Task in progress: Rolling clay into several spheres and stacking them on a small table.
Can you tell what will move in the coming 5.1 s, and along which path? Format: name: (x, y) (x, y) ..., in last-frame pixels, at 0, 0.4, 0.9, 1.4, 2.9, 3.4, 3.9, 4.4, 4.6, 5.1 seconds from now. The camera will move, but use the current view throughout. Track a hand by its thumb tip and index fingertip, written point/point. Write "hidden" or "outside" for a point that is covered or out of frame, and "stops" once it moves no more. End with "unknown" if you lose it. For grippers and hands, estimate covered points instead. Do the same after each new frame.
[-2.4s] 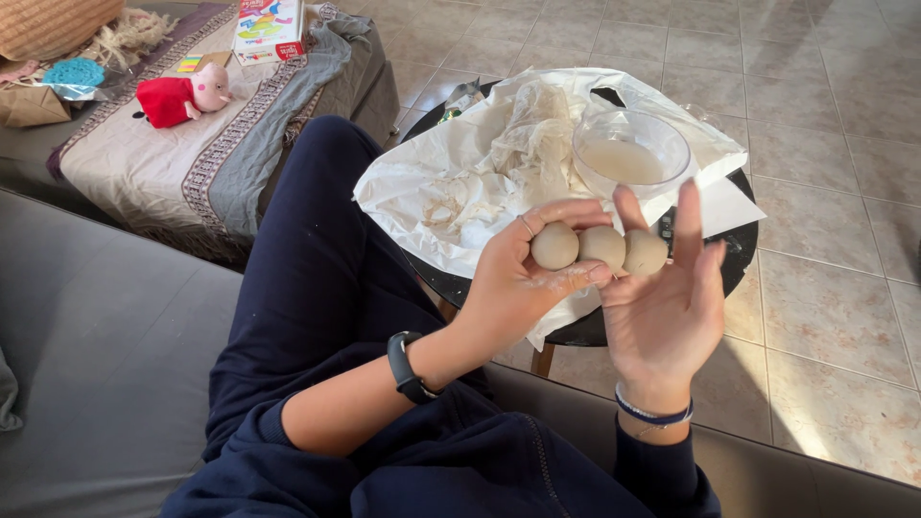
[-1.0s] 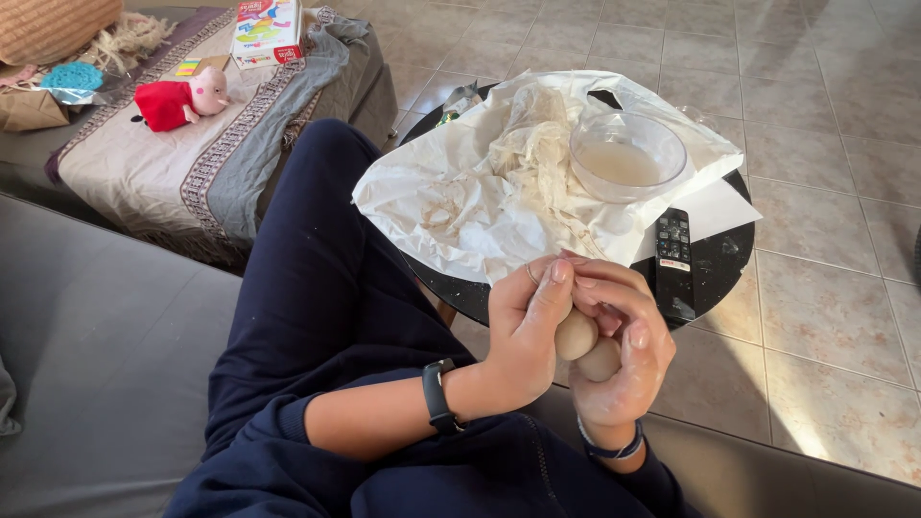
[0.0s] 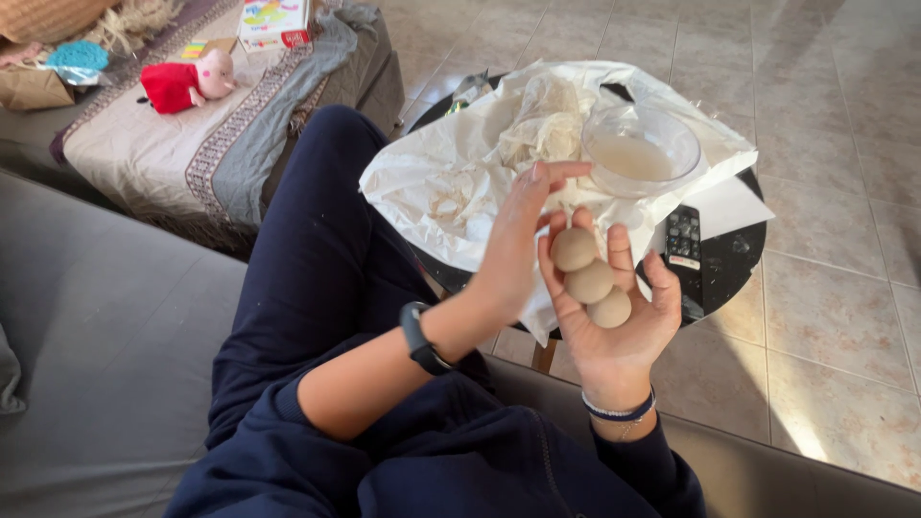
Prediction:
stack of three clay balls: (589, 279) (575, 309) (580, 309) (575, 320) (562, 304) (614, 280) (601, 299) (594, 333) (591, 340) (579, 314)
left hand: (534, 174)/(584, 176) (602, 241)/(613, 246) (587, 243)/(602, 203) (571, 243)/(610, 241) (546, 229)/(587, 232) (593, 277)/(620, 190) (583, 262)/(600, 189) (604, 263)/(651, 261) (621, 267)/(671, 245) (561, 236)/(613, 218)
right hand: (655, 257)/(621, 230) (628, 267)/(575, 247) (640, 286)/(591, 243) (605, 332)/(588, 281) (605, 324)/(614, 272) (680, 248)/(635, 205) (667, 269)/(622, 225) (661, 356)/(629, 309) (658, 353)/(649, 287) (653, 293)/(630, 211)

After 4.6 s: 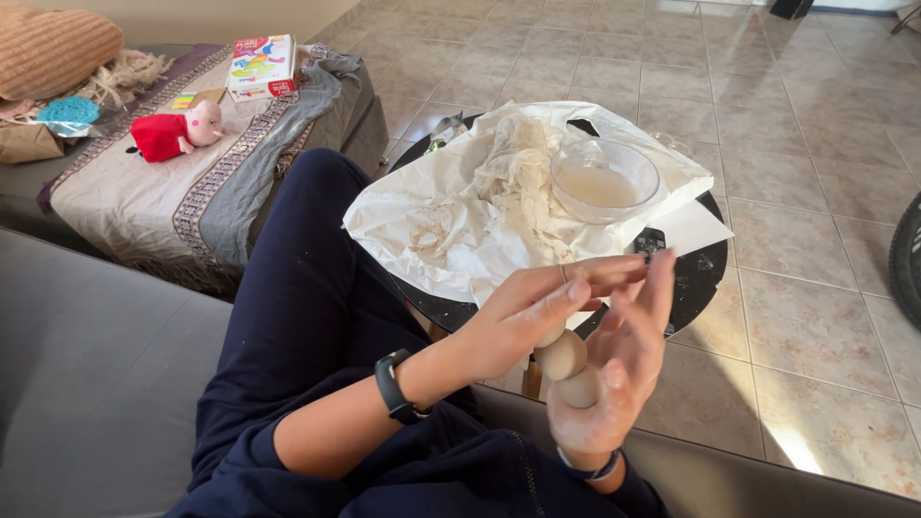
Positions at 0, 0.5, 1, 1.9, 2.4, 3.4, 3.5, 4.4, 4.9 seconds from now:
stack of three clay balls: (563, 355) (552, 331) (543, 307) (619, 300) (633, 307) (596, 283) (587, 275) (629, 300) (618, 306)
left hand: (585, 285)/(633, 263) (531, 257)/(580, 239) (503, 238)/(538, 214) (634, 388)/(615, 243) (642, 389)/(646, 273) (616, 352)/(605, 228) (604, 342)/(597, 229) (604, 413)/(607, 224) (588, 286)/(621, 280)
right hand: (624, 365)/(614, 303) (618, 308)/(595, 232) (588, 277)/(552, 252) (662, 282)/(648, 264) (680, 291)/(666, 240) (660, 320)/(641, 221) (629, 322)/(627, 221) (563, 340)/(668, 246) (546, 325)/(664, 263)

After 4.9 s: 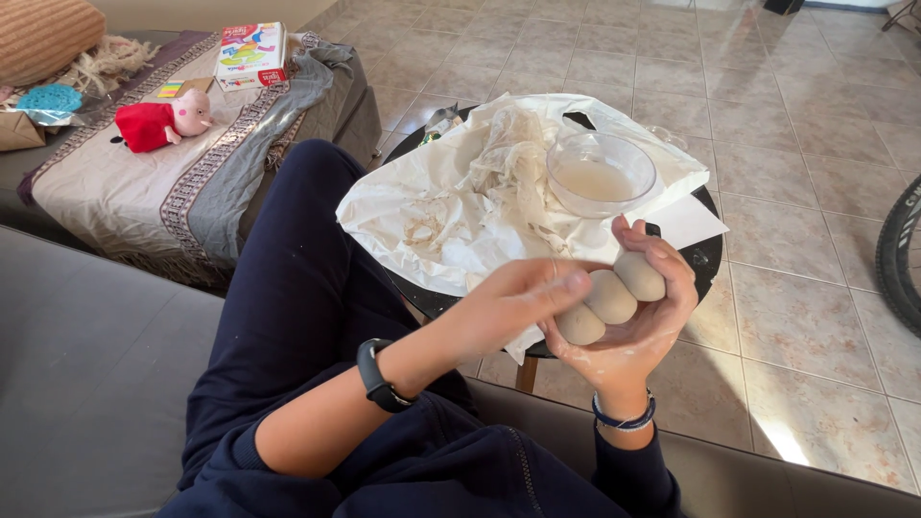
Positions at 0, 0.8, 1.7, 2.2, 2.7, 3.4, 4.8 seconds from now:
stack of three clay balls: (610, 298) (595, 298) (582, 281) (591, 292) (648, 272) (590, 297) (586, 302)
left hand: (580, 277)/(613, 271) (591, 287)/(608, 293) (573, 261)/(602, 277) (582, 274)/(609, 289) (486, 211)/(527, 199) (591, 337)/(607, 253) (591, 326)/(597, 288)
right hand: (538, 317)/(656, 254) (528, 321)/(619, 249) (522, 324)/(608, 223) (530, 321)/(610, 237) (624, 302)/(654, 203) (687, 323)/(594, 264) (640, 302)/(636, 271)

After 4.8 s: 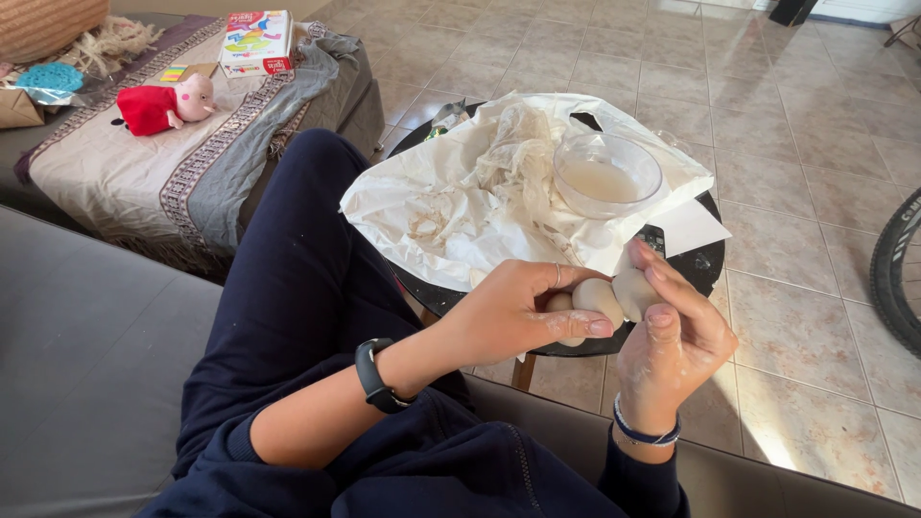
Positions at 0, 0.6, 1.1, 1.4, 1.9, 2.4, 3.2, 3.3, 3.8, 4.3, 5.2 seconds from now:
stack of three clay balls: (597, 307) (609, 315) (605, 324) (597, 324) (599, 315) (598, 290) (563, 270) (548, 292) (544, 322) (558, 345) (582, 345)
left hand: (603, 331)/(608, 293) (600, 325)/(619, 318) (598, 331)/(618, 328) (590, 319)/(625, 306) (596, 319)/(616, 298) (607, 339)/(598, 248) (563, 236)/(552, 167) (549, 236)/(531, 156) (513, 241)/(557, 195) (535, 278)/(582, 223) (583, 275)/(563, 195)
right hand: (654, 309)/(648, 277) (713, 324)/(674, 257) (732, 298)/(671, 256) (675, 322)/(658, 286) (676, 300)/(659, 257) (672, 266)/(619, 222) (656, 281)/(597, 220) (625, 287)/(584, 228) (579, 351)/(553, 274) (585, 355)/(561, 296) (643, 352)/(621, 235)

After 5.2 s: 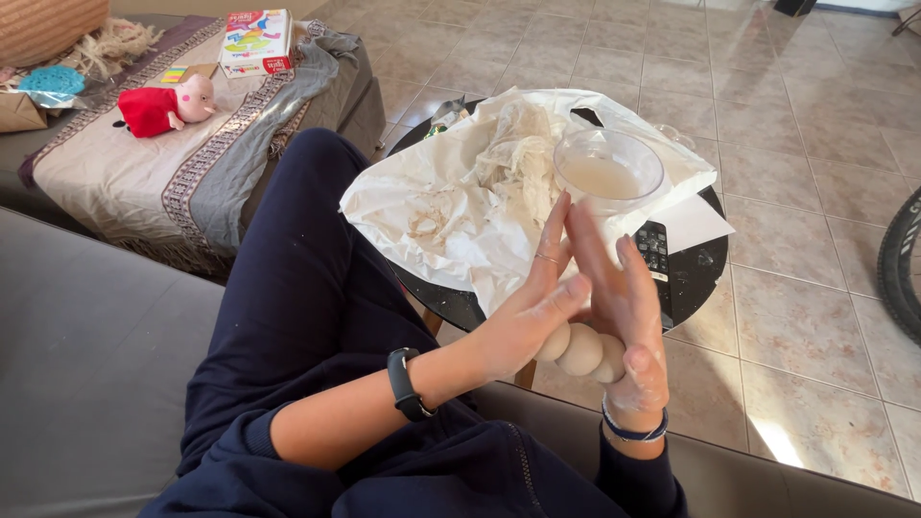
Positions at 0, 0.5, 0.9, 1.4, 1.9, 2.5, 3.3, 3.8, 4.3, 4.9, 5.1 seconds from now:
stack of three clay balls: (580, 350) (575, 352) (580, 360) (550, 344) (557, 309) (601, 352) (516, 273) (579, 256) (568, 257) (551, 245) (559, 253)
left hand: (580, 279)/(560, 197) (595, 311)/(615, 263) (597, 310)/(564, 204) (536, 246)/(578, 244) (494, 222)/(526, 222) (580, 337)/(614, 290) (471, 187)/(488, 182) (563, 282)/(575, 206) (549, 266)/(557, 223) (538, 238)/(544, 215) (547, 257)/(557, 231)
right hand: (641, 357)/(619, 238) (626, 365)/(580, 273) (625, 369)/(572, 294) (612, 338)/(526, 294) (619, 270)/(573, 260) (640, 268)/(571, 223) (522, 301)/(539, 243) (614, 271)/(604, 233) (571, 286)/(588, 232) (586, 265)/(588, 242) (597, 261)/(598, 243)

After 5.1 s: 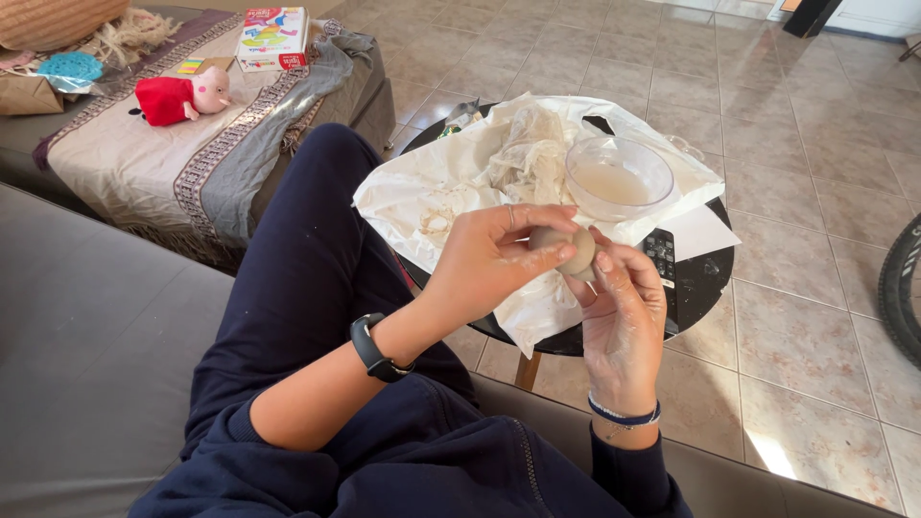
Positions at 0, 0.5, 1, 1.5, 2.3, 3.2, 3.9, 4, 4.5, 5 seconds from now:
stack of three clay balls: (573, 250) (583, 274) (563, 237) (590, 231) (733, 235) (720, 227) (681, 226) (669, 226) (612, 237) (602, 260)
left hand: (562, 253)/(572, 229) (572, 281)/(586, 250) (537, 221)/(553, 204) (512, 178)/(540, 152) (624, 202)/(644, 179) (663, 114)/(666, 122) (649, 112)/(662, 101) (643, 130)/(654, 124) (616, 239)/(625, 210) (600, 295)/(622, 238)
right hand: (610, 261)/(611, 243) (621, 261)/(625, 225) (627, 261)/(607, 222) (617, 247)/(600, 216) (760, 259)/(730, 226) (750, 251)/(726, 216) (706, 247)/(685, 218) (697, 247)/(678, 217) (629, 260)/(641, 226) (606, 268)/(626, 216)

